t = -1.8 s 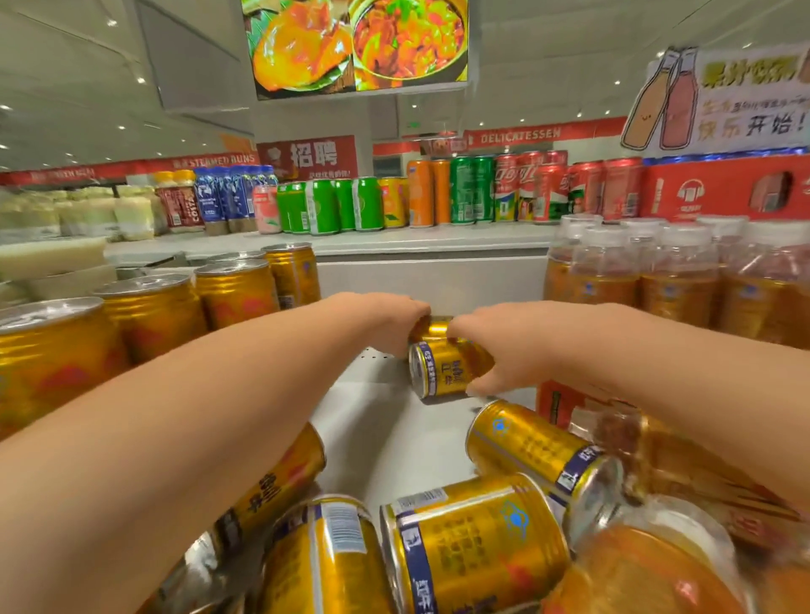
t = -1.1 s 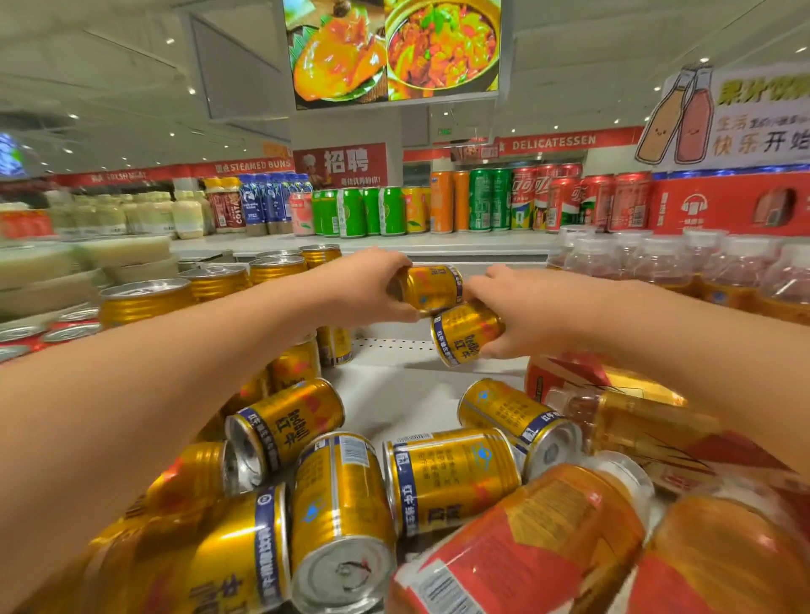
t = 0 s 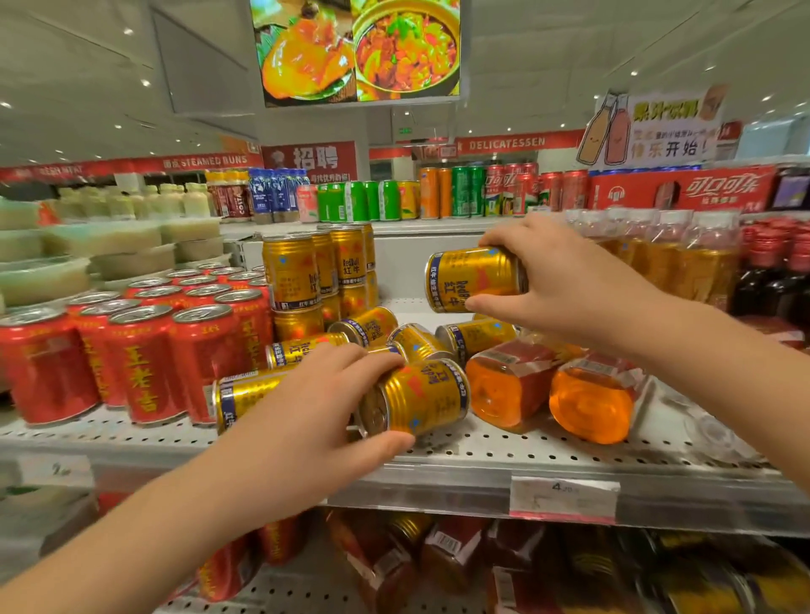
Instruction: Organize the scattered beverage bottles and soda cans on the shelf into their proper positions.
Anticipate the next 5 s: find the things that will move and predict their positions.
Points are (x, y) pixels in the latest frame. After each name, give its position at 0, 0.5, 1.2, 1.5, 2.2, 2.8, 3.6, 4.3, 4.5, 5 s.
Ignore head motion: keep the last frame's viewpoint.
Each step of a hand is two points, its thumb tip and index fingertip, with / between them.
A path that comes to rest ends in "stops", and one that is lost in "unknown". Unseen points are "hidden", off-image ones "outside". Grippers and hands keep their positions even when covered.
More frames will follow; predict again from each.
gold Red Bull can: (475, 279) (481, 278) (403, 302) (392, 297) (392, 308) (388, 311) (433, 295) stops
gold Red Bull can: (257, 399) (257, 399) (286, 392) (283, 395) (279, 399) stops
gold Red Bull can: hidden hidden hidden hidden hidden hidden (505, 315) (488, 310) (481, 310) (463, 310)
gold Red Bull can: (364, 329) (364, 329) (364, 329) (364, 329) (364, 329) (364, 329) (364, 329) (388, 323) (385, 320) (375, 320)
left hand: (419, 439)/(415, 347) (426, 446)/(418, 344) (321, 410)/(303, 370) (309, 423)/(306, 370) (278, 454)/(276, 378) (270, 449)/(263, 374) (374, 382)/(386, 349) (389, 305)/(414, 308) (380, 295)/(407, 299) (392, 313)/(399, 308)
right hand: (466, 301)/(477, 246) (457, 296)/(468, 252) (407, 321)/(429, 296) (396, 318)/(426, 299) (403, 313)/(423, 297) (396, 298)/(425, 296) (519, 287)/(513, 290) (498, 302)/(488, 299) (501, 300)/(479, 298) (469, 307)/(476, 298)

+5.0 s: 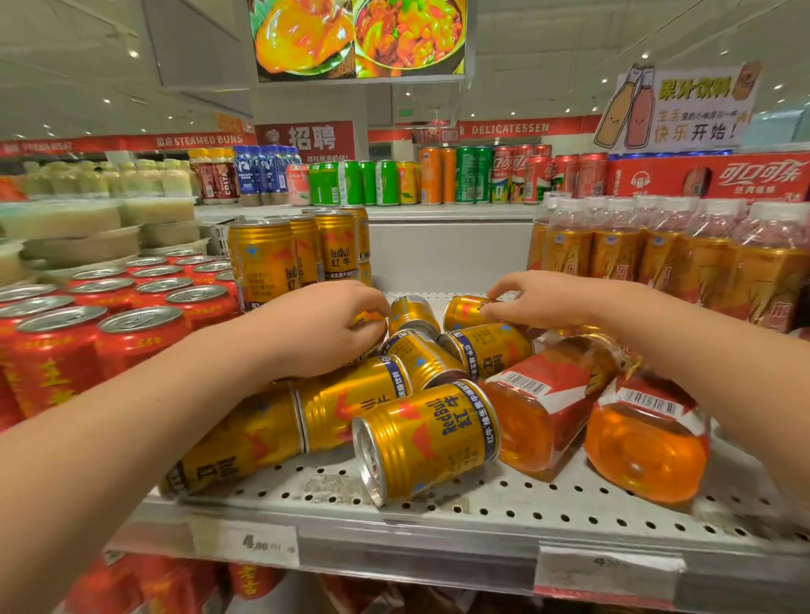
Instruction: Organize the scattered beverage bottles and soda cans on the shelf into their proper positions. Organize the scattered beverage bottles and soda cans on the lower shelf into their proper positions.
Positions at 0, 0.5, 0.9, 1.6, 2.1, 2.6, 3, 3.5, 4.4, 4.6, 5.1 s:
gold Red Bull can: (367, 327) (348, 345) (347, 343) (347, 343) (347, 343) (347, 343) (347, 343) (347, 343) (347, 343) (347, 343) hidden
left hand: (388, 319)/(396, 311) (386, 316)/(429, 300) (406, 301)/(413, 299) (420, 304)/(415, 298) (417, 304)/(412, 300) (423, 304)/(416, 300) (412, 296)/(405, 291) (395, 281)/(396, 285) (356, 610)/(371, 591) outside outside
right hand: (478, 309)/(486, 297) (471, 318)/(476, 298) (462, 294)/(464, 298) (460, 312)/(458, 295) (472, 304)/(452, 290) (452, 304)/(452, 294) (450, 298)/(454, 288) (477, 281)/(473, 268) outside outside outside

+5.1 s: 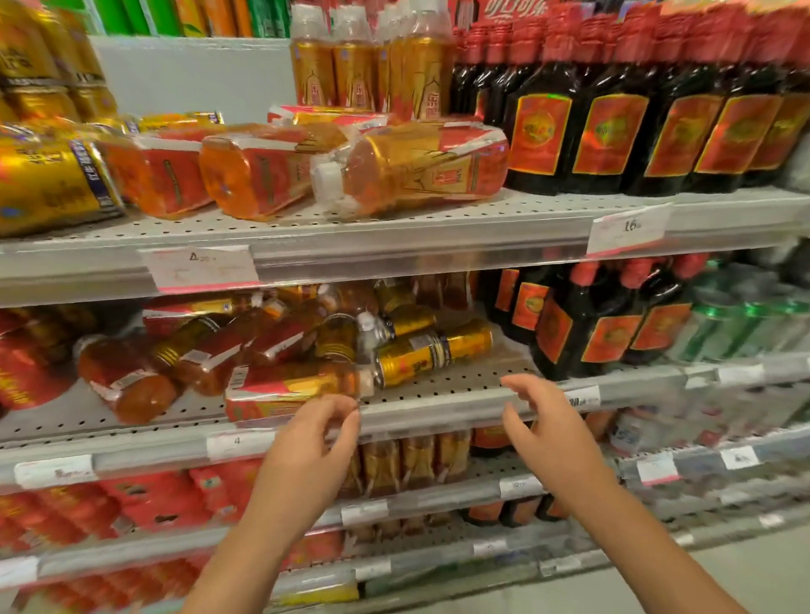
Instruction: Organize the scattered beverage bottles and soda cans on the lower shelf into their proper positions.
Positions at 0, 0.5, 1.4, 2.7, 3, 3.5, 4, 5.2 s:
gold Red Bull can: (408, 360) (410, 355) (270, 397) (44, 410) hidden hidden hidden hidden
gold Red Bull can: (463, 342) (464, 341) (366, 365) (28, 421) (8, 422) outside outside (74, 343)
amber drink bottle with red label: (124, 377) (124, 377) (124, 377) (124, 377) (124, 377) (109, 359) (118, 354) (142, 342)
left hand: (359, 410)/(365, 411) (416, 373)/(395, 329) (288, 425)/(246, 372) (17, 443)/(18, 366) (34, 451)/(37, 378) (1, 427)/outside outside (96, 364)/(73, 325)
right hand: (502, 407)/(498, 376) (468, 373)/(468, 319) (355, 402)/(366, 339) (18, 453)/(71, 386) outside/(50, 387) (82, 397)/(113, 350) (96, 381)/(109, 331) (120, 368)/(166, 304)

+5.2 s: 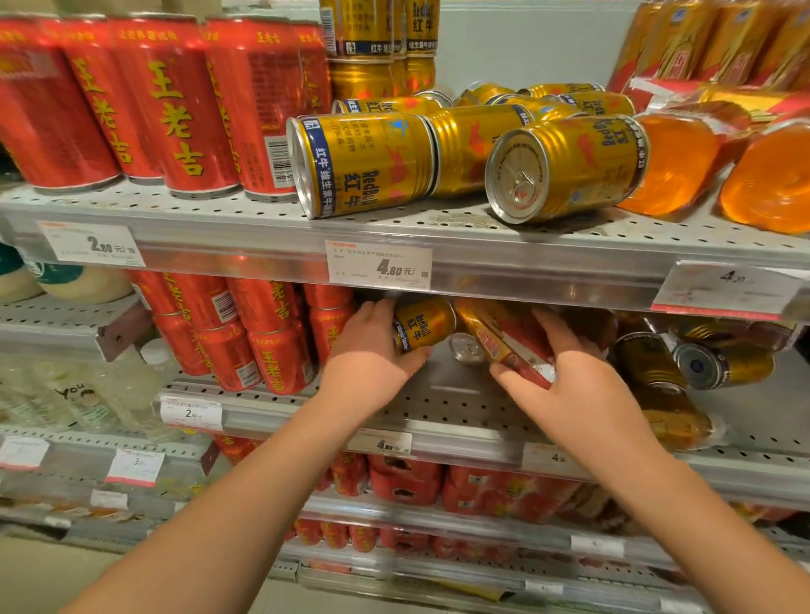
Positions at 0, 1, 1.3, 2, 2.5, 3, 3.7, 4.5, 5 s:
gold Red Bull can: (421, 323) (395, 306) (388, 301) stops
amber drink bottle with red label: (509, 339) (689, 385) outside outside outside outside stops
amber drink bottle with red label: (664, 420) (664, 420) (664, 420) (664, 420) (664, 420) (664, 420) (648, 422) (647, 416) (739, 405)
gold Red Bull can: (724, 361) (724, 361) (724, 361) (724, 361) (724, 361) (724, 361) (724, 361) (717, 364) outside
left hand: (426, 345)/(399, 300) (473, 365)/(460, 322) (585, 414)/(572, 387) (588, 450)/(557, 409) (585, 454)/(565, 409) (582, 455)/(559, 404) (653, 440)/(629, 380) (657, 439)/(649, 371) (787, 427)/(727, 369)
right hand: (496, 366)/(534, 302) (681, 430)/(715, 367) outside outside outside (791, 472)/(779, 425) (747, 455)/(739, 415) (721, 390)/(720, 332) outside

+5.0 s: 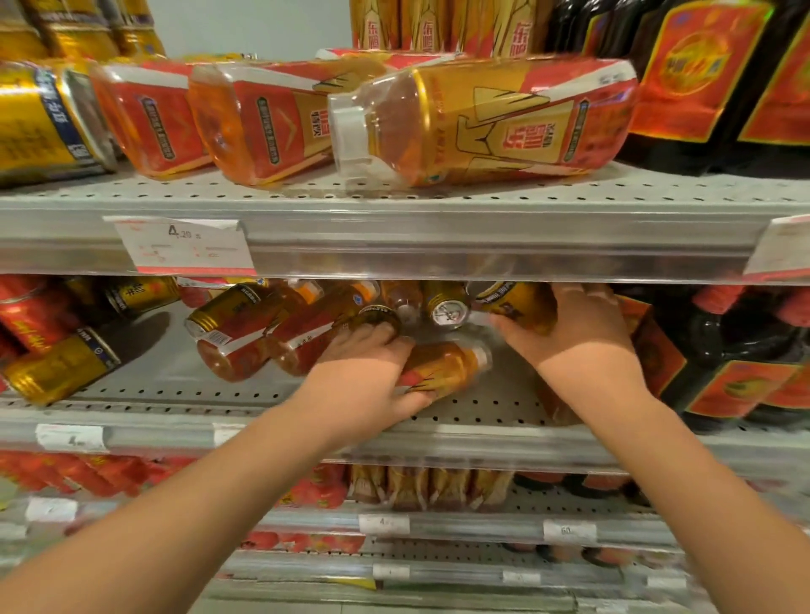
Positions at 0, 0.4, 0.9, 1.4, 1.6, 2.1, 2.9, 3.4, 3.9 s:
amber drink bottle with red label: (430, 371) (454, 352) (443, 383) stops
gold Red Bull can: (513, 300) (513, 349) (298, 366) (148, 325) (134, 311) (139, 324) (151, 333) stops
gold Red Bull can: (375, 320) (375, 320) (375, 320) (375, 320) (375, 320) (375, 320) (375, 320) (375, 320) (393, 325)
left hand: (436, 388)/(416, 336) (482, 367)/(447, 335) (213, 403)/(226, 402) (79, 428)/(99, 420) (90, 429)/(106, 417) (95, 432)/(108, 410) (118, 382)/(142, 369) (229, 359)/(253, 351) (399, 320)/(405, 309)
right hand: (492, 317)/(536, 279) (494, 384)/(522, 326) (264, 409)/(300, 324) (113, 353)/(148, 295) (104, 335)/(148, 289) (113, 344)/(146, 308) (182, 334)/(185, 302) (405, 331)/(412, 301) (445, 327)/(440, 309)

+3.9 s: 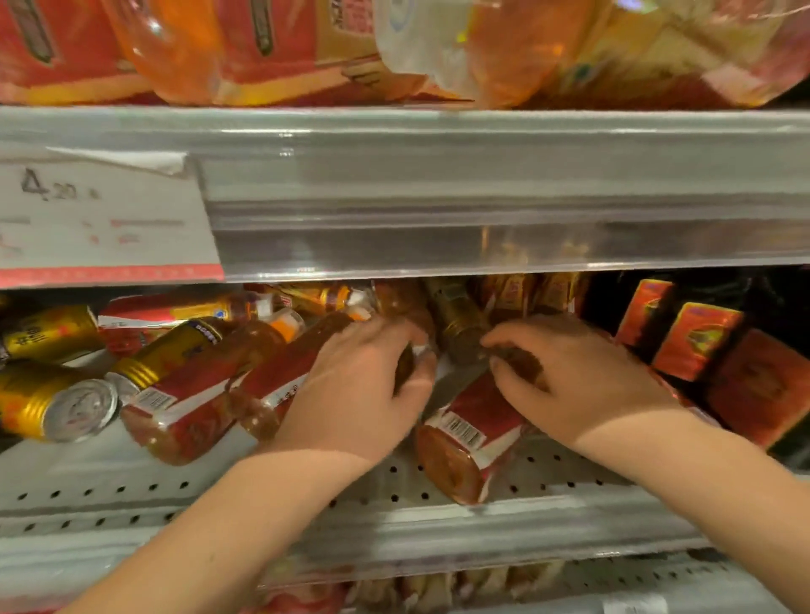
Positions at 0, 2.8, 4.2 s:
gold Red Bull can: (408, 361) (232, 303) (71, 362)
gold Red Bull can: (458, 320) (316, 331) (61, 376)
left hand: (428, 353)/(430, 338) (229, 277)/(212, 232) (52, 384)/(108, 320)
right hand: (490, 359)/(475, 335) (285, 383)/(295, 272) (11, 438)/(5, 334)

